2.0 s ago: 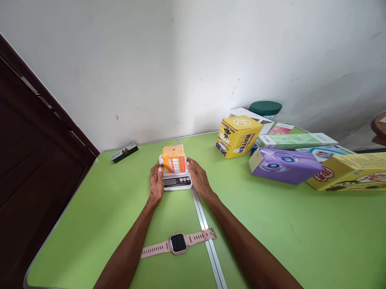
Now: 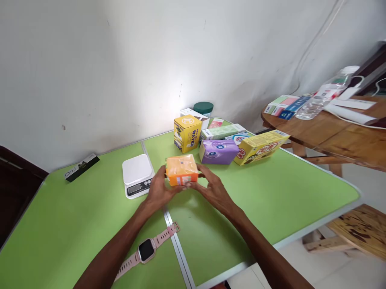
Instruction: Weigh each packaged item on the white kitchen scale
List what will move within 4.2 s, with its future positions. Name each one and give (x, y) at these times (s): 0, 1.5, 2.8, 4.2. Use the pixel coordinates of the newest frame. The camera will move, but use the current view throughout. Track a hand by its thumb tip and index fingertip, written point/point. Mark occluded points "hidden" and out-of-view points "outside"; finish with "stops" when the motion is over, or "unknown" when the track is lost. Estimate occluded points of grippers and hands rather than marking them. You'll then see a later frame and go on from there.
orange snack package: (182, 170) hidden (238, 162) (238, 162)
slim black and white box: (82, 168) (82, 168) (107, 191) (135, 173)
left hand: (187, 185)/(175, 171) (111, 170)/(109, 161) (94, 207)/(91, 191) (116, 180)/(118, 173)

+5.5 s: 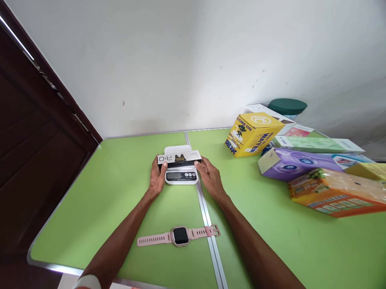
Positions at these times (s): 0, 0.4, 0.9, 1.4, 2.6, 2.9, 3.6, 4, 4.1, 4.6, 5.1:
slim black and white box: (179, 159) (180, 159) (182, 157) (301, 197) (376, 229) stops
yellow WATER box: (253, 134) (253, 134) (253, 134) (253, 134) (253, 134) (253, 134) (235, 133) (187, 136) (182, 139) (180, 142) (180, 142)
left hand: (164, 161)/(162, 155) (166, 162)/(157, 153) (170, 159)/(159, 150) (264, 200)/(250, 177) (299, 177)/(287, 165) (259, 139)/(229, 115) (240, 146)/(222, 126) (191, 151)/(179, 129) (186, 152)/(177, 131) (156, 140)/(158, 134) (156, 150)/(161, 145)
right hand: (194, 161)/(192, 156) (195, 161)/(194, 154) (204, 158)/(200, 150) (358, 211)/(355, 193) outside (240, 168)/(249, 157) (234, 153)/(243, 140) (193, 154)/(194, 146) (189, 155)/(189, 148) unknown

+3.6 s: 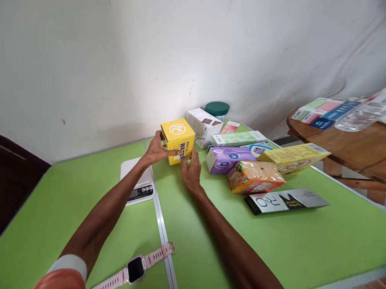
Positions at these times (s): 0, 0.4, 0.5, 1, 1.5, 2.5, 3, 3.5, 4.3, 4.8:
yellow WATER box: (178, 140) (132, 153) (130, 156) (130, 159) (130, 159) (130, 159) (130, 159) (130, 159) (84, 166) (68, 169)
left hand: (182, 153)/(167, 135) (135, 170)/(125, 146) (131, 171)/(124, 148) (101, 163)/(111, 152) (108, 171)/(118, 162) unknown
right hand: (183, 158)/(188, 144) (144, 169)/(145, 160) (141, 170)/(142, 162) unknown

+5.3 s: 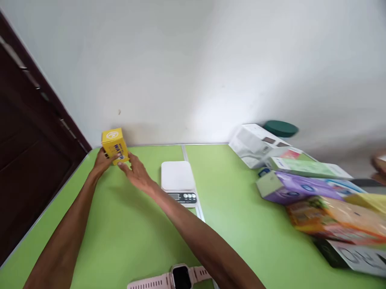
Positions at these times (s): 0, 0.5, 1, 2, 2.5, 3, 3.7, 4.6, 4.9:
purple box: (296, 188) (296, 188) (284, 183) (179, 161) (179, 164) stops
left hand: (121, 155)/(111, 149) (208, 188)/(201, 169) (287, 197)/(272, 170) (177, 170)/(170, 154) (156, 165)/(155, 156) unknown
right hand: (113, 162)/(122, 150) (243, 202)/(237, 188) (365, 241)/(377, 229) (191, 171)/(190, 159) (200, 172)/(194, 162) (199, 175)/(190, 165) (199, 175)/(189, 166) (195, 176)/(190, 164) (191, 177)/(188, 165)

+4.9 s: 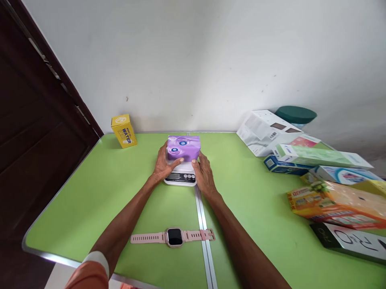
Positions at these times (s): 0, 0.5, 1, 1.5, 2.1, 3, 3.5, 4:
orange snack package: (339, 204) (339, 204) (339, 204) (339, 204) (339, 204) (342, 199) (263, 167) (186, 146)
purple box: (183, 149) (175, 144) (113, 162) (113, 148) (110, 142) stops
left hand: (182, 158)/(169, 141) (172, 154)/(162, 139) (114, 166)/(105, 161) (113, 152)/(106, 146) (115, 148)/(101, 143) (349, 222)/(321, 179) (267, 183)/(251, 160) (188, 153)/(181, 142)
right hand: (193, 160)/(192, 149) (183, 160)/(185, 146) (119, 173)/(124, 162) (143, 176)/(145, 166) (166, 183)/(164, 169) outside/(377, 209) (282, 178)/(276, 171) (192, 149)/(190, 146)

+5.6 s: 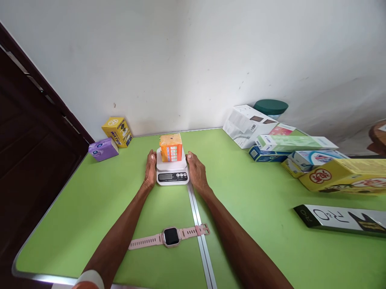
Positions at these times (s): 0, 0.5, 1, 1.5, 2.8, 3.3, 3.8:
orange snack package: (171, 148) (171, 148) (171, 148) (171, 148) (126, 155) (122, 149) (120, 145)
right hand: (189, 154)/(183, 155) (189, 154)/(183, 159) (189, 154)/(183, 159) (191, 155)/(186, 152) (127, 158)/(130, 149) (122, 149)/(125, 144) (114, 154)/(118, 152)

